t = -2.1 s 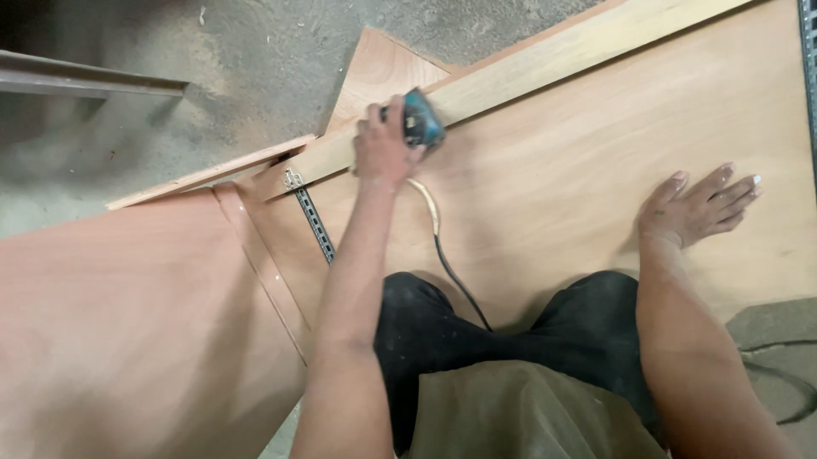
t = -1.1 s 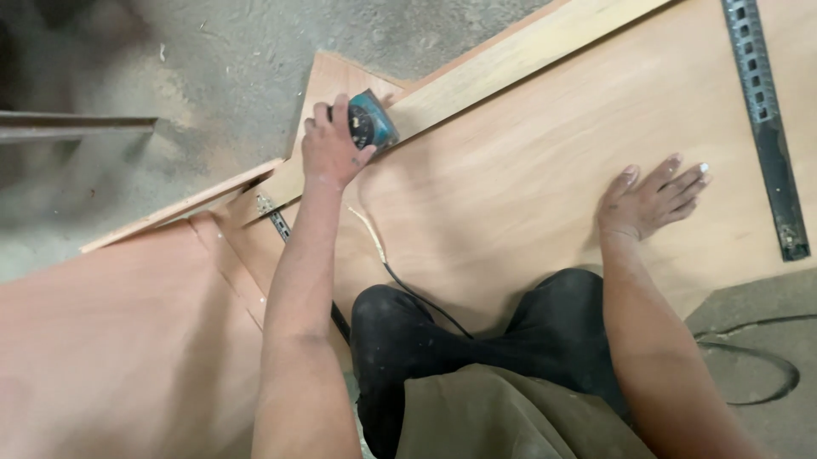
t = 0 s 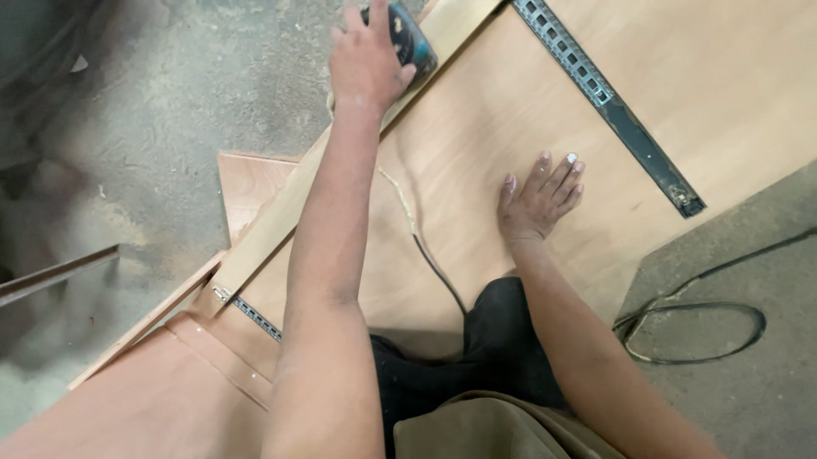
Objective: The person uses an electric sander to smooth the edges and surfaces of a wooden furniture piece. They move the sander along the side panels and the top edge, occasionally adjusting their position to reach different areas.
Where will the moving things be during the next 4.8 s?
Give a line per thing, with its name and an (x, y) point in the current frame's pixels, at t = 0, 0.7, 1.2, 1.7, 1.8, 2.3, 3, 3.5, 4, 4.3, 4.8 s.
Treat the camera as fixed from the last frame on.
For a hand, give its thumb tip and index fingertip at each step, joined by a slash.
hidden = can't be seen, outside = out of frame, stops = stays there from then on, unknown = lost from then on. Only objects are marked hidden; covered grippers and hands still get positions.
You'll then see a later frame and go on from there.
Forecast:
teal electric palm sander: (398, 43) (406, 50) (300, 183) (245, 262) (240, 271) (262, 243) (397, 95) (473, 9) outside outside outside
left hand: (412, 69)/(378, 4) (416, 73)/(395, 15) (319, 200)/(276, 160) (264, 275)/(223, 253) (260, 285)/(216, 263) (284, 259)/(241, 230) (416, 117)/(387, 60) (483, 35)/outside (466, 12)/outside (462, 5)/outside outside

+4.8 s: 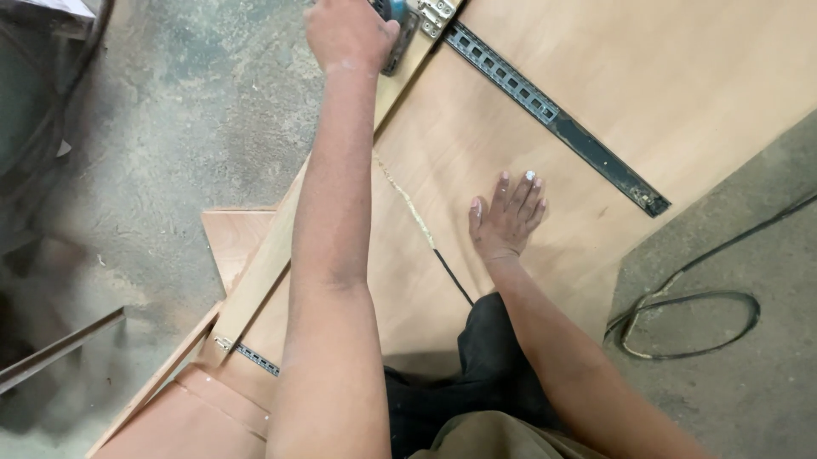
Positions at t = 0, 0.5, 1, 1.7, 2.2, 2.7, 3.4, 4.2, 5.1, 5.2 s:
teal electric palm sander: (387, 26) (392, 23) (402, 30) outside outside (341, 130) (387, 106) (239, 350) (195, 396) (190, 388)
black power cord with taped section: (435, 250) (435, 250) (435, 250) (435, 250) (435, 250) (435, 250) (435, 250) (435, 250) (364, 337) (342, 347)
left hand: (388, 23)/(363, 15) (396, 14)/(364, 25) (406, 11)/(380, 16) outside outside (360, 152)/(314, 106) (397, 117)/(376, 75) (243, 348)/(215, 359) (203, 388)/(172, 412) (201, 380)/(169, 403)
right hand: (477, 198)/(507, 173) (478, 200)/(508, 174) (477, 202)/(506, 175) (479, 197)/(510, 170) (480, 199)/(511, 171) (484, 201)/(515, 177) (507, 196)/(542, 169) (514, 255)/(535, 235) (491, 289)/(527, 307) (481, 327)/(513, 332)

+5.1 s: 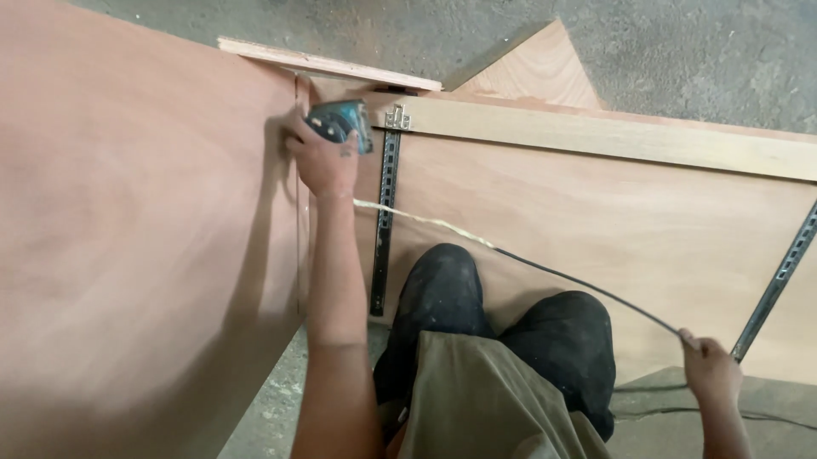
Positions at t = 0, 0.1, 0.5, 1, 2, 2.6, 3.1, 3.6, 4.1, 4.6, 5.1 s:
teal electric palm sander: (340, 126) (338, 111) (357, 113) (341, 116) (354, 98) (355, 101) (348, 92) (333, 98) (338, 112) (337, 107) (343, 102)
black power cord with taped section: (495, 249) (470, 235) (458, 216) (452, 216) (450, 211) (443, 221) (449, 209) stops
left hand: (357, 130)/(297, 109) (356, 120)/(299, 95) (373, 116)/(318, 85) (352, 117)/(297, 81) (374, 103)/(321, 76) (370, 107)/(324, 75) (363, 103)/(314, 74) (350, 101)/(295, 75) (351, 121)/(302, 93) (351, 110)/(297, 88) (357, 109)/(309, 84)
right hand: (679, 325)/(676, 352) (637, 337)/(636, 355) (589, 325)/(592, 350) (587, 327)/(591, 352) (587, 325)/(590, 349) stops

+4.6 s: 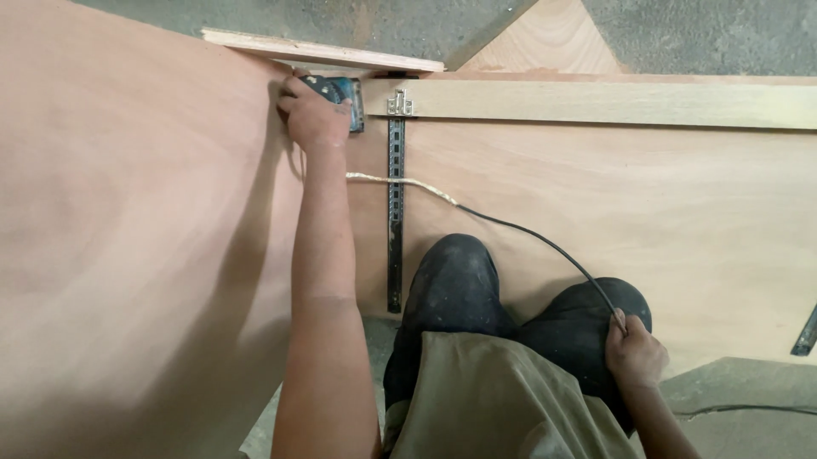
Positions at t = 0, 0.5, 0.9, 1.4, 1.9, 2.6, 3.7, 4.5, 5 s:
teal electric palm sander: (333, 101) (338, 95) (336, 93) (340, 94) (335, 131) (578, 146) (439, 118) (428, 121) (426, 93)
black power cord with taped section: (458, 205) (460, 198) (456, 206) (458, 203) (461, 223) (512, 190) stops
left hand: (348, 103)/(291, 85) (354, 101)/(303, 80) (353, 96)/(299, 73) (356, 97)/(306, 75) (347, 133)/(302, 116) (584, 155)/(561, 140) (388, 203)/(336, 194) (394, 211)/(334, 195) (396, 211)/(336, 196)
right hand: (617, 313)/(623, 341) (615, 314)/(622, 339) (614, 314)/(620, 339) (614, 313)/(620, 338) (621, 312)/(627, 339) (556, 182)/(596, 136) (433, 125)/(452, 95) (421, 129)/(439, 96) (426, 107)/(426, 63)

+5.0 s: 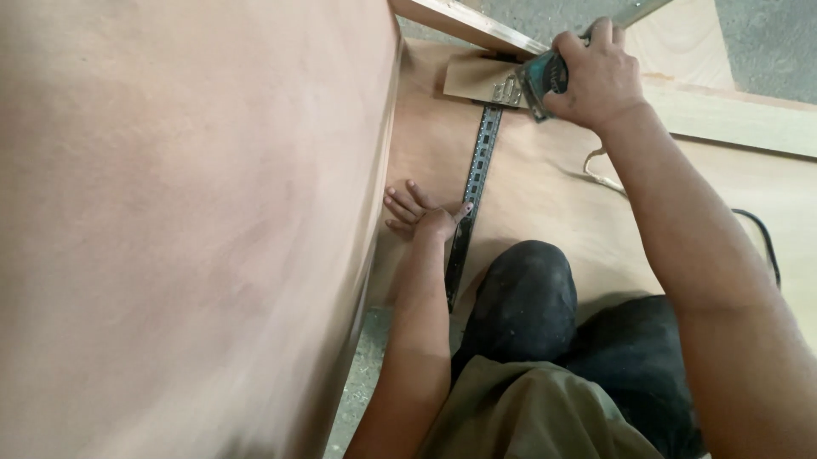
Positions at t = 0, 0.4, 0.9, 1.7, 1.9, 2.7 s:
teal electric palm sander: (554, 80) (593, 80) (665, 105) (591, 92) (573, 88) (693, 114)
right hand: (551, 95)/(562, 45) (588, 86)/(615, 49) (667, 105)/(701, 74) (588, 95)/(618, 64) (568, 94)/(598, 61) (687, 117)/(727, 91)

